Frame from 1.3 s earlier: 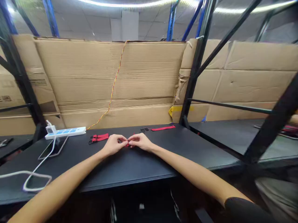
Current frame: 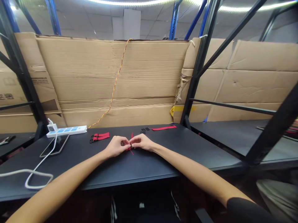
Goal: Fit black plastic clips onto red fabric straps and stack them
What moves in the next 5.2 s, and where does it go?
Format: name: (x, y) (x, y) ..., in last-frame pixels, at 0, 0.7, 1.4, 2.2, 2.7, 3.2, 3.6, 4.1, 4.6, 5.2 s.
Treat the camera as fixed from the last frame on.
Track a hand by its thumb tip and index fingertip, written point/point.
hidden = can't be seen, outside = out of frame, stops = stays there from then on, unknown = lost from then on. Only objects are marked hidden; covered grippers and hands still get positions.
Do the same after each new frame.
red fabric strap: (131, 146) (130, 145) (128, 143) (125, 139) (126, 139) (124, 142) (131, 141) (136, 147) (129, 148) (134, 143)
black plastic slider buckle: (131, 146) (131, 146) (131, 143) (130, 139) (129, 138) (129, 141) (138, 138) (146, 144) hidden hidden
black plastic hook clip: (143, 131) (143, 131) (143, 131) hidden hidden hidden hidden hidden (128, 144) (123, 143)
left hand: (130, 146)/(130, 148) (131, 146)/(130, 147) (133, 151)/(132, 142) (131, 143)/(131, 138) (131, 143)/(130, 137) (131, 147)/(132, 141) (128, 141)/(129, 142) (129, 146)/(129, 145) (125, 144)/(126, 143) (124, 143)/(125, 142)
right hand: (132, 147)/(128, 145) (133, 150)/(127, 145) (133, 146)/(128, 138) (133, 140)/(130, 134) (133, 140)/(130, 134) (133, 143)/(130, 136) (140, 139)/(136, 134) unknown

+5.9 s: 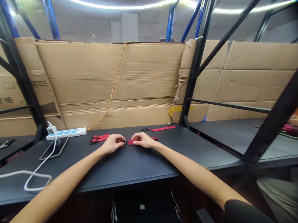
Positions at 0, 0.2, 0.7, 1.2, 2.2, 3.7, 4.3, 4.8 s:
red fabric strap: (132, 142) (132, 142) (133, 145) (132, 142) (128, 146) (128, 143) (128, 144) (128, 145)
black plastic slider buckle: (154, 138) (154, 138) hidden hidden (133, 141) (132, 138) (131, 141) (131, 143)
black plastic hook clip: (125, 142) (124, 142) (128, 144) (132, 145) (122, 152) (122, 148) (123, 150) hidden
left hand: (124, 144)/(127, 143) (122, 144)/(127, 145) (127, 146)/(131, 148) (124, 139)/(126, 140) (128, 143)/(129, 144) (128, 139)/(127, 139) (129, 142)/(128, 142) (130, 144)/(129, 144)
right hand: (133, 143)/(133, 142) (133, 141)/(132, 141) (132, 144)/(131, 146) (134, 141)/(133, 141) (131, 150)/(128, 143) (130, 145)/(128, 138) (130, 149)/(127, 143) (128, 151)/(129, 148)

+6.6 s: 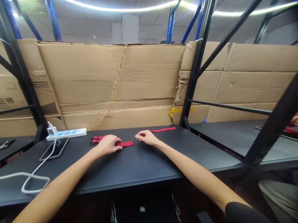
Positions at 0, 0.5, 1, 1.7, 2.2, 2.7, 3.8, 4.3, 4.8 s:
red fabric strap: (125, 144) (115, 143) (103, 143) stops
red fabric strap: (164, 129) (158, 133) (137, 148) (122, 144) (117, 148) (111, 149) (122, 150) (127, 147) (128, 146)
black plastic slider buckle: (147, 131) (147, 131) (147, 131) (148, 133) (139, 139) (133, 144) (132, 146) (131, 145) (129, 143)
left hand: (122, 147)/(123, 143) (114, 142)/(114, 143) (130, 153)/(129, 154) (123, 147)/(120, 150) (124, 150)/(124, 152) (126, 151)/(126, 149) (130, 147)/(130, 151) (132, 147)/(131, 146) (130, 144)/(130, 145)
right hand: (137, 137)/(137, 139) (150, 134)/(153, 137) (148, 134)/(147, 133) (147, 136)/(149, 137) (140, 142)/(137, 142) (134, 147)/(132, 145) (134, 147)/(132, 144) (133, 146)/(130, 144) (131, 145)/(129, 142)

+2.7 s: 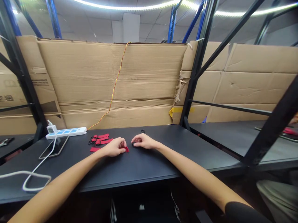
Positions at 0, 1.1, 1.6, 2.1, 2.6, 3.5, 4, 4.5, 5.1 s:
red fabric strap: (111, 148) (122, 149) (127, 146) (128, 146) (127, 141) (123, 142) (124, 142) (133, 140) (132, 148)
black plastic slider buckle: (133, 144) (132, 145) (131, 145) (129, 143) (129, 141) (129, 141) (130, 141) (146, 136) hidden
black plastic hook clip: (143, 131) (143, 131) (143, 131) (143, 131) (143, 131) (143, 131) (143, 131) (143, 131) (133, 137)
left hand: (125, 151)/(126, 148) (130, 146)/(130, 150) (132, 146)/(131, 145) (130, 143)/(130, 144) (132, 146)/(130, 140) (131, 146)/(127, 141) (130, 145)/(129, 140) (125, 142)/(127, 143) (126, 145)/(126, 141)
right hand: (134, 146)/(132, 144) (134, 146)/(132, 143) (133, 146)/(130, 143) (131, 144)/(128, 142) (132, 147)/(129, 142) (132, 142)/(132, 138) (134, 141)/(133, 137) (148, 132)/(146, 134) (135, 140)/(132, 139)

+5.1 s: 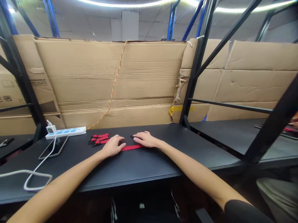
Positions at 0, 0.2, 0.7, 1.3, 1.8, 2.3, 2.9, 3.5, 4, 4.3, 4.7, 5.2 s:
red fabric strap: (132, 147) (127, 148) (127, 149) (130, 148) (131, 145) (132, 143) (133, 145) (127, 143) (128, 144) (129, 144) (129, 141) (130, 141)
black plastic hook clip: (132, 137) (123, 142) (125, 144) (125, 143) (125, 143) (126, 142) (128, 143) (122, 147) (125, 150) (125, 151) hidden hidden
right hand: (135, 140)/(132, 138) (128, 150)/(123, 147) (132, 149)/(130, 149) (132, 148)/(131, 146) (133, 143)/(133, 145) (132, 141)/(132, 143) (131, 140)/(132, 143) (134, 146)/(132, 142) (132, 146)/(129, 139) (132, 147)/(128, 141) (132, 137)/(128, 139) (132, 141)/(130, 141)

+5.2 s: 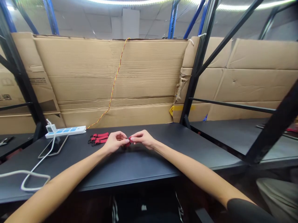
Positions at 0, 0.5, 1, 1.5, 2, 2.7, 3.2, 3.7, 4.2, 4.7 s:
red fabric strap: (129, 141) (126, 142) (127, 139) (110, 142) (102, 141) stops
black plastic slider buckle: (129, 139) (128, 141) (123, 139) hidden hidden hidden hidden hidden hidden hidden
left hand: (130, 141)/(126, 139) (132, 146)/(132, 138) (124, 144)/(125, 138) (104, 146)/(105, 146) (121, 140)/(121, 137) unknown

